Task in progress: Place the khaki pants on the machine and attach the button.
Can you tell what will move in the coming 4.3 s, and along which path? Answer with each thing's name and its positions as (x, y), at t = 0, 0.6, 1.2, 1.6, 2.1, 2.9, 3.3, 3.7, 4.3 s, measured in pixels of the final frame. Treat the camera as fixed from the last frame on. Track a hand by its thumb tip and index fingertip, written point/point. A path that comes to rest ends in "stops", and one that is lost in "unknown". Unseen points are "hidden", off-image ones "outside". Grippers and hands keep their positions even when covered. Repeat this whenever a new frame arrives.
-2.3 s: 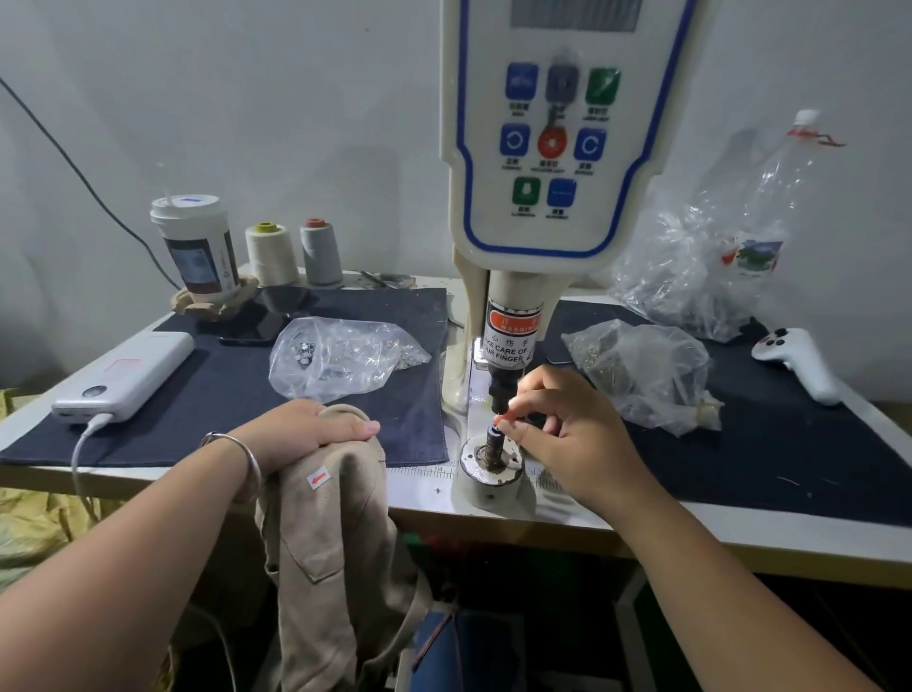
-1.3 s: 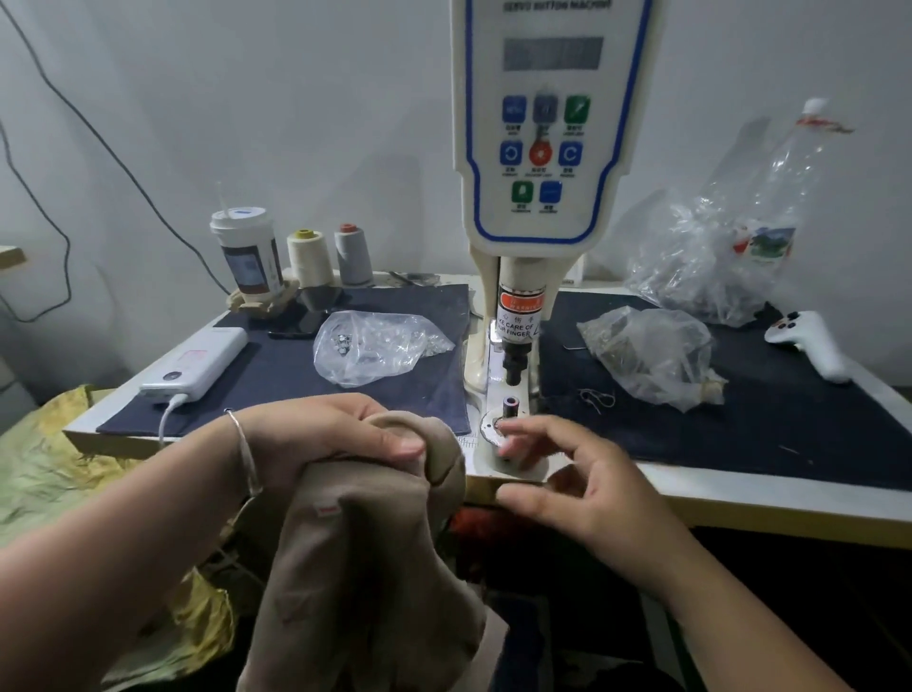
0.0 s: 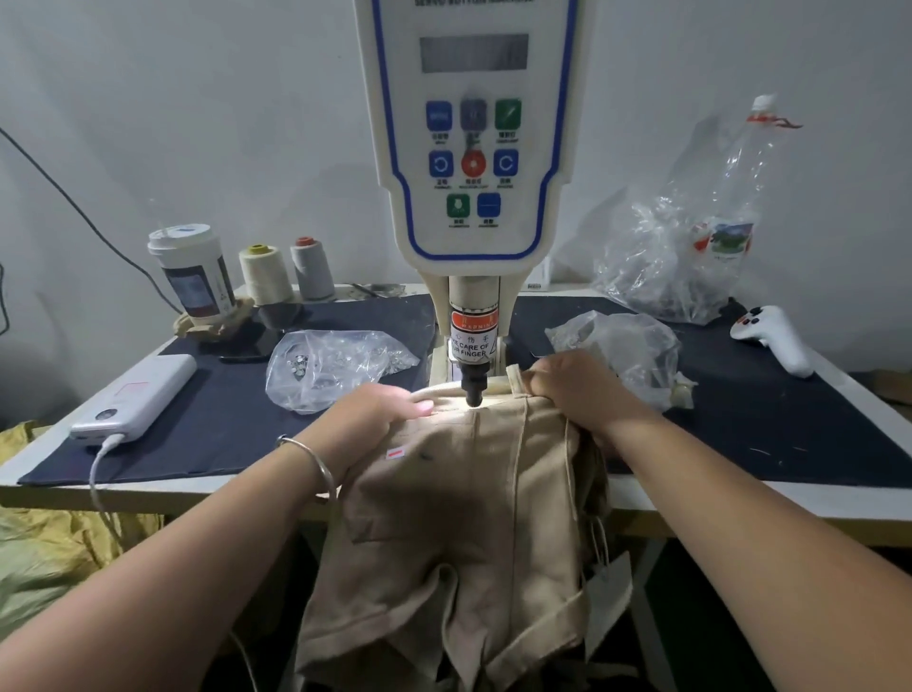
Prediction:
left hand: (423, 405)/(416, 424) (444, 392)/(424, 424) (441, 401)/(404, 439) (440, 406)/(406, 440) (437, 410)/(394, 440) (446, 410)/(405, 452) (445, 410)/(404, 452) (441, 407)/(404, 448) (417, 393)/(381, 430)
right hand: (525, 377)/(537, 394) (535, 383)/(543, 403) (508, 396)/(567, 428) (513, 398)/(564, 436) (517, 403)/(561, 443) (510, 411)/(547, 435) (509, 406)/(548, 439) (508, 403)/(545, 437) (507, 371)/(538, 411)

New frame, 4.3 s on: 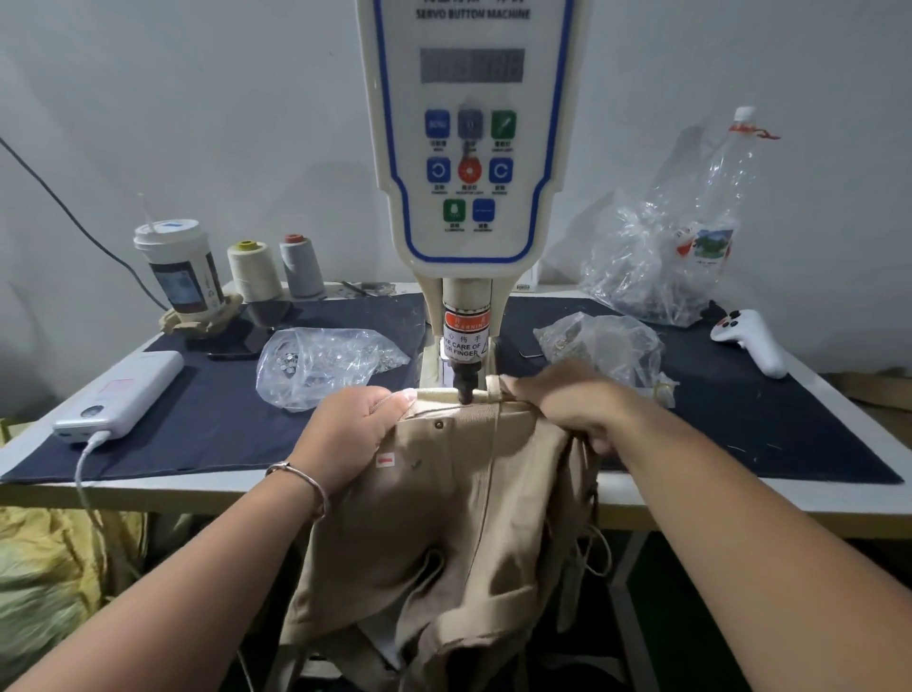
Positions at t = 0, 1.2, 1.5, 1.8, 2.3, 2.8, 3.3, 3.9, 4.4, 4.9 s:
khaki pants: (445, 525) (514, 649) (541, 678) (522, 656) (462, 642) (488, 630) (459, 586) (333, 539) (332, 518) (340, 542)
left hand: (409, 391)/(373, 427) outside/(486, 601) (418, 631)/(477, 577) (383, 588)/(459, 533) (350, 559)/(421, 515) (398, 507)/(422, 512) (407, 468)/(401, 508) (382, 439)/(326, 460) (371, 427)/(316, 450) (373, 425)/(320, 454)
right hand: (497, 369)/(527, 409) (483, 490)/(496, 500) outside/(587, 637) (715, 593)/(619, 596) (661, 620)/(605, 608) (588, 575)/(577, 574) (549, 520)/(553, 526) (607, 362)/(603, 362) (582, 378)/(579, 376) (593, 371)/(591, 372)

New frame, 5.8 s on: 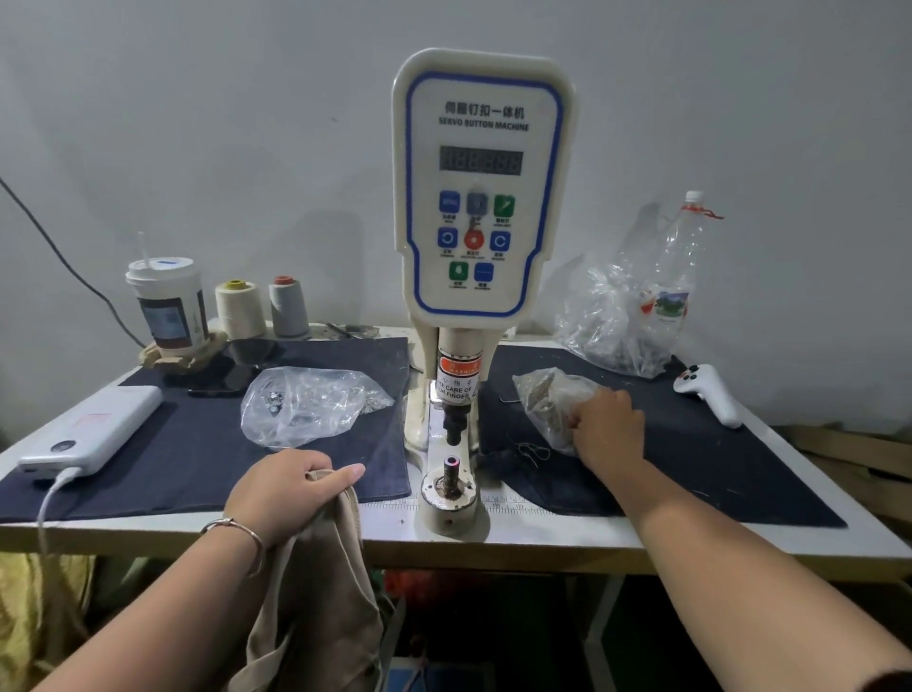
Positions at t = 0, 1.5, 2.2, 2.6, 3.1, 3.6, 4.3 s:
khaki pants: (316, 599) (310, 631) (316, 628) (313, 629) (316, 630) (285, 630) (458, 623)
small metal button: hidden (503, 457) (452, 448) (451, 445) (450, 442) hidden hidden
left hand: (358, 462)/(299, 490) (354, 463)/(304, 492) (356, 463)/(303, 493) (356, 463)/(301, 490) (356, 463)/(303, 494) (365, 468)/(301, 483) (387, 566)/(393, 546)
right hand: (580, 419)/(579, 409) (508, 458)/(503, 451) (454, 453)/(457, 439) (457, 449)/(456, 439) (469, 450)/(465, 435) (494, 459)/(479, 446) (525, 559)/(520, 522)

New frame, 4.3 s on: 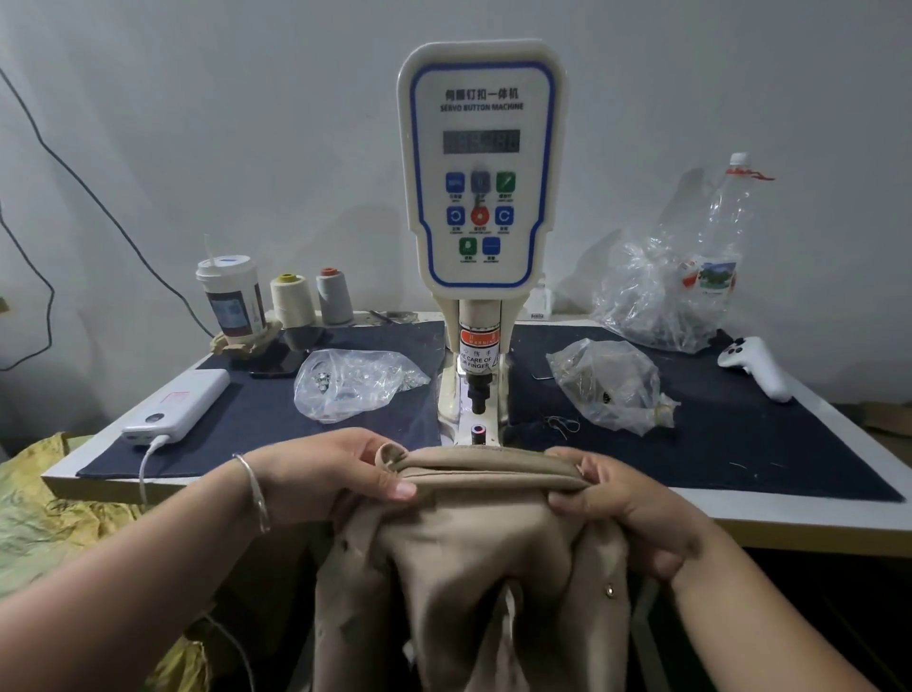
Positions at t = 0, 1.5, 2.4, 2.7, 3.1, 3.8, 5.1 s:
khaki pants: (477, 564) (485, 524) (482, 524) (487, 530) (489, 530) (488, 537) (487, 540)
left hand: (412, 510)/(422, 499) (451, 402)/(430, 443) (453, 397)/(441, 445) (456, 397)/(425, 451) (451, 401)/(444, 427) (453, 416)/(422, 438) (453, 418)/(432, 438)
right hand: (538, 510)/(537, 481) (537, 406)/(550, 422) (520, 401)/(562, 429) (518, 403)/(556, 447) (525, 400)/(562, 440) (530, 406)/(554, 449) (542, 408)/(553, 449)

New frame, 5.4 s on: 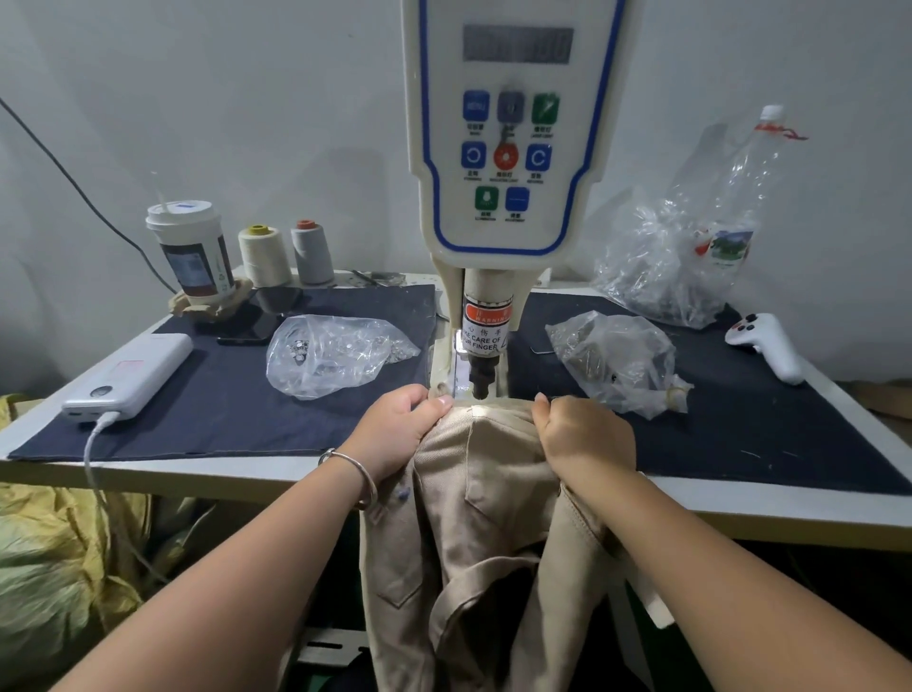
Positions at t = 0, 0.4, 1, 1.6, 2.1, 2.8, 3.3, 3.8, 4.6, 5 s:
khaki pants: (484, 539) (477, 546) (488, 631) (438, 635) (259, 538) (269, 524) stops
left hand: (448, 393)/(422, 420) (429, 381)/(411, 418) (434, 468)/(403, 524) (402, 490)/(408, 524) (297, 385)/(280, 421) (297, 388)/(281, 424) (295, 389)/(268, 427) (298, 388)/(275, 425) stops
right hand: (543, 384)/(555, 430) (517, 416)/(512, 437) (586, 603)/(547, 572) (495, 565)/(487, 565) (320, 397)/(308, 389) (309, 349)/(316, 328) (313, 345)/(319, 326) (305, 344)/(313, 329) (297, 363)/(298, 344) (299, 358)/(294, 345)

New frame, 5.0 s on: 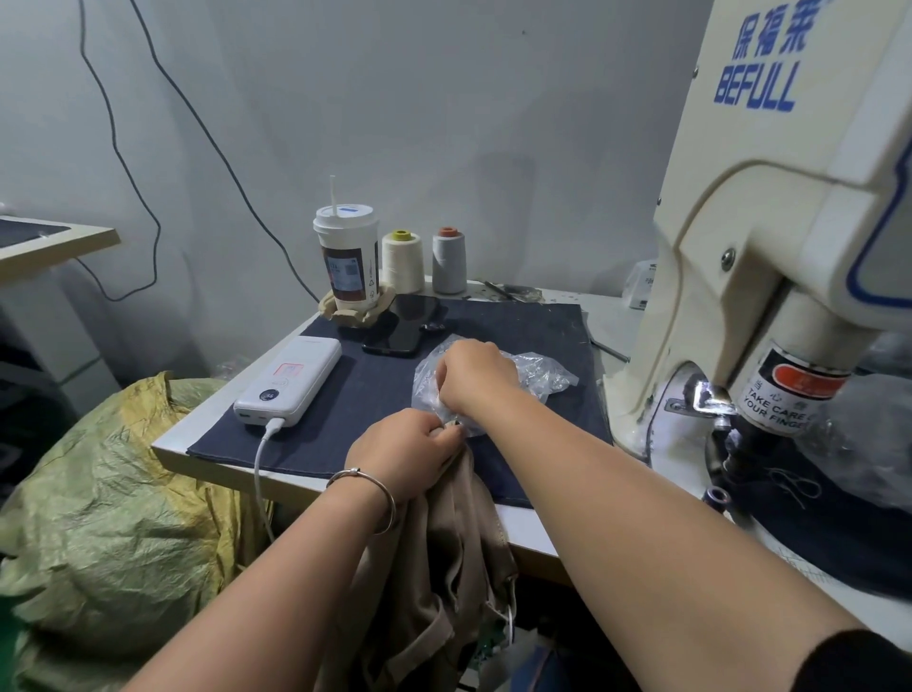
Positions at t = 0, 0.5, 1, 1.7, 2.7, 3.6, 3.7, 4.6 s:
khaki pants: (428, 571) (425, 576) (436, 601) (485, 620) (484, 625) (484, 640) (488, 645) outside
small metal button: hidden hidden (836, 589) (847, 528) (733, 480) hidden hidden hidden
left hand: (457, 417)/(439, 455) (457, 416)/(431, 457) (507, 442)/(460, 473) (535, 447)/(505, 482) (534, 447)/(504, 482) (539, 445)/(524, 489) (541, 449)/(509, 488) outside/(725, 686)
right hand: (454, 380)/(445, 364) (458, 359)/(451, 355) (837, 609)/(859, 616) (854, 526)/(855, 522) (731, 487)/(739, 485) (762, 488)/(761, 490) (807, 527)/(813, 539) outside

